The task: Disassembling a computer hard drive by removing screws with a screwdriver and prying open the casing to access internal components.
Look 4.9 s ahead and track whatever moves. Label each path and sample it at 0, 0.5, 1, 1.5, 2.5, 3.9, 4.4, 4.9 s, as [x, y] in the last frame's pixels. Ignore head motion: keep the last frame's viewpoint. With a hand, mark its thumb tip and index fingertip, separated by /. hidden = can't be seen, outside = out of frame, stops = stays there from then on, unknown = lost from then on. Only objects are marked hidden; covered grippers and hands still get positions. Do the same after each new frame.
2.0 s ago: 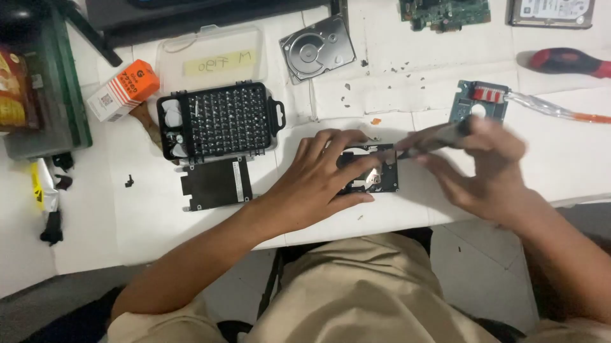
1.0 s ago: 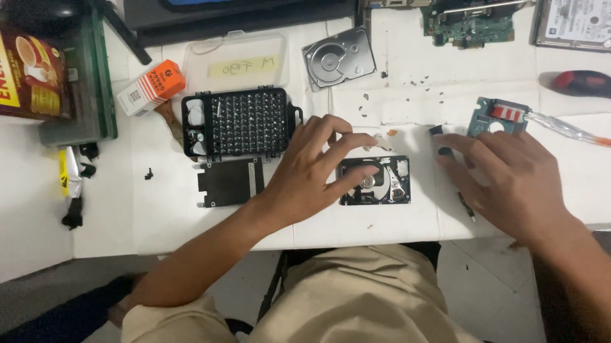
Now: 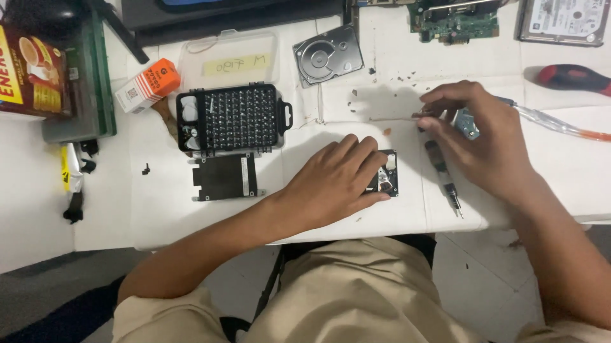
left hand: [386, 197]/[376, 163] [385, 197]/[375, 162] [383, 201]/[386, 164] [360, 174]/[383, 172] [368, 168]/[378, 166] [379, 170]/[383, 169] [361, 156]/[383, 163] [372, 159]/[382, 163]
right hand: [420, 124]/[433, 99] [423, 116]/[431, 98] [420, 118]/[427, 100] [419, 125]/[427, 105] [415, 188]/[392, 180] [397, 203]/[396, 178] [400, 192]/[408, 171] [394, 190]/[403, 171]

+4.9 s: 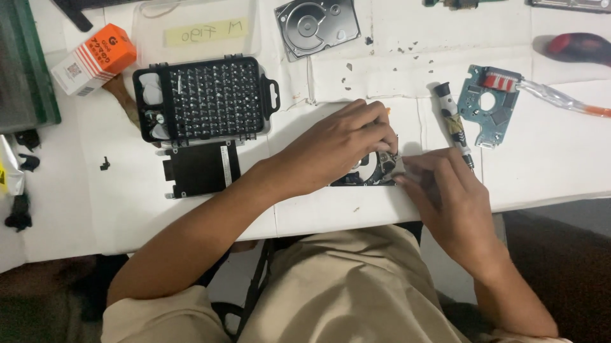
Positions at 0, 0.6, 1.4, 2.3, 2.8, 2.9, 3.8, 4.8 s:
left hand: [376, 148]/[388, 153] [380, 151]/[395, 143] [391, 151]/[399, 135] [376, 155]/[392, 143] [379, 154]/[387, 145] [379, 155]/[387, 145] [379, 170]/[383, 153] [382, 160]/[386, 157]
right hand: [400, 181]/[410, 160] [405, 180]/[399, 156] [396, 175]/[395, 151] [410, 181]/[393, 165] [399, 183]/[398, 166] [400, 179]/[398, 165] [398, 174]/[418, 141] [418, 169]/[409, 161]

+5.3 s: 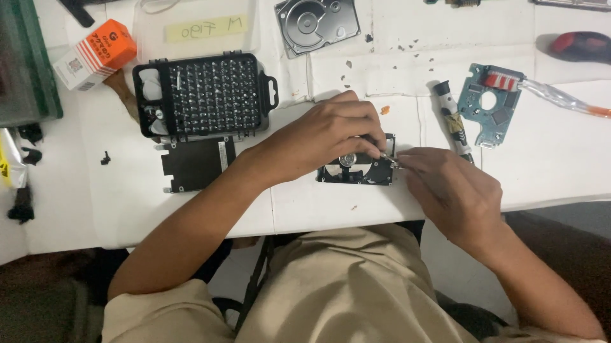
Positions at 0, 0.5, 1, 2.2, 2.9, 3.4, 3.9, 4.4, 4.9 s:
silver actuator arm: [390, 160] [397, 158] [395, 159] [395, 152] [379, 163] [379, 160] [374, 156] [371, 153] [376, 159]
left hand: [379, 157]/[384, 154] [379, 156]/[384, 152] [379, 155]/[384, 152] [382, 151]/[386, 152] [376, 163]/[376, 160] [374, 154]/[378, 156] [370, 161]/[373, 155] [357, 163]/[380, 140] [371, 153]/[379, 144]
right hand: [407, 170]/[406, 160] [413, 161]/[415, 154] [415, 163]/[412, 159] [404, 161]/[409, 151] [388, 186]/[385, 175] [391, 187]/[379, 170] [386, 179]/[368, 164] [406, 181]/[365, 165] [422, 166]/[408, 158]

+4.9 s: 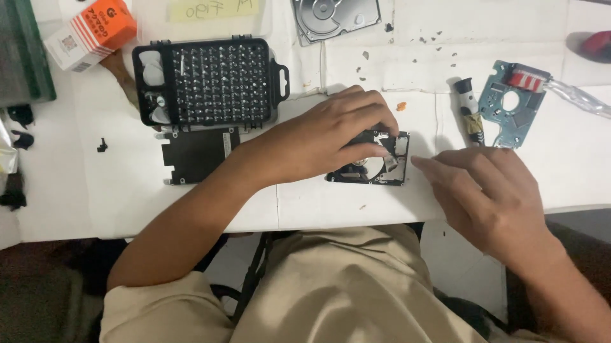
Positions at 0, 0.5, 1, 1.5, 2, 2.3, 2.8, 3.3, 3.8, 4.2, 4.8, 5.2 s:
black and silver precision screwdriver: [474, 128] [474, 128] [474, 128] [474, 128] [477, 129] [486, 121] [552, 105] [561, 107] [576, 126] [498, 125] [454, 142] [454, 142]
left hand: [385, 153]/[392, 143] [390, 152]/[389, 142] [384, 137]/[387, 131] [386, 135]/[390, 129] [376, 82]/[374, 77] [359, 88]/[360, 67] [365, 73]/[354, 75] [369, 79]/[350, 72] [425, 118]/[414, 114] [415, 132]/[408, 97] [419, 129]/[404, 104] [407, 126]/[389, 106]
right hand: [435, 168]/[423, 160] [407, 193]/[404, 176] [407, 195]/[403, 182] [406, 199]/[400, 194] [456, 150]/[505, 148] [492, 136]/[500, 133] [541, 114]/[544, 116] [545, 113]/[555, 116] [523, 132]/[578, 113] [479, 142]/[508, 107] [445, 146]/[458, 137] [417, 130]/[423, 133]

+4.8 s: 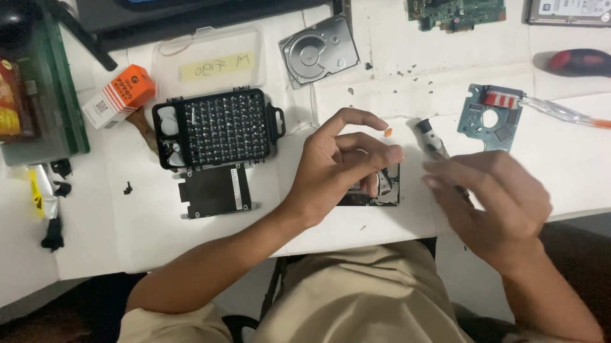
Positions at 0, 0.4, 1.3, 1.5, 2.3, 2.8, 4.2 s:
left hand: [396, 157]/[383, 136] [385, 155]/[371, 137] [381, 160]/[369, 153] [382, 162]/[381, 148] [355, 209]/[371, 194] [361, 192]/[367, 185] [389, 195]/[384, 177]
right hand: [428, 167]/[436, 159] [397, 157]/[402, 159] [390, 151]/[402, 158] [409, 160]/[415, 168] [398, 220]/[414, 216] [395, 222]/[414, 217] [411, 220]/[415, 218]

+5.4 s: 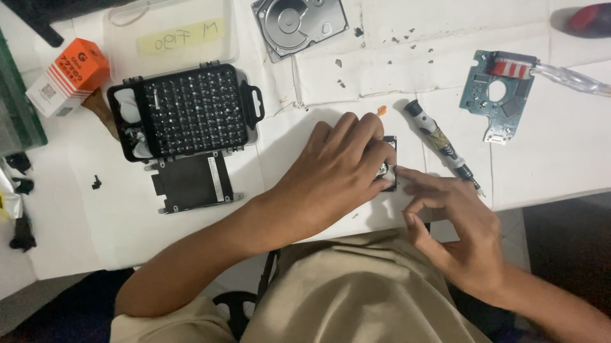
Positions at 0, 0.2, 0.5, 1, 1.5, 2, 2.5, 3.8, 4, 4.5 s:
left hand: [383, 181]/[378, 160] [379, 181]/[384, 162] [375, 174]/[370, 158] [380, 158]/[375, 151] [383, 165]/[376, 153] [379, 182]/[381, 160] [386, 172]/[386, 150] [383, 173]/[378, 149] [386, 175]/[380, 150] [386, 177]/[380, 154]
right hand: [406, 217]/[409, 212] [403, 220]/[409, 214] [405, 216]/[414, 213] [399, 206]/[406, 210] [393, 215]/[409, 216] [395, 214]/[412, 211] [419, 182]/[427, 181] [426, 199]/[398, 185] [425, 203]/[404, 188] [439, 163]/[459, 146]

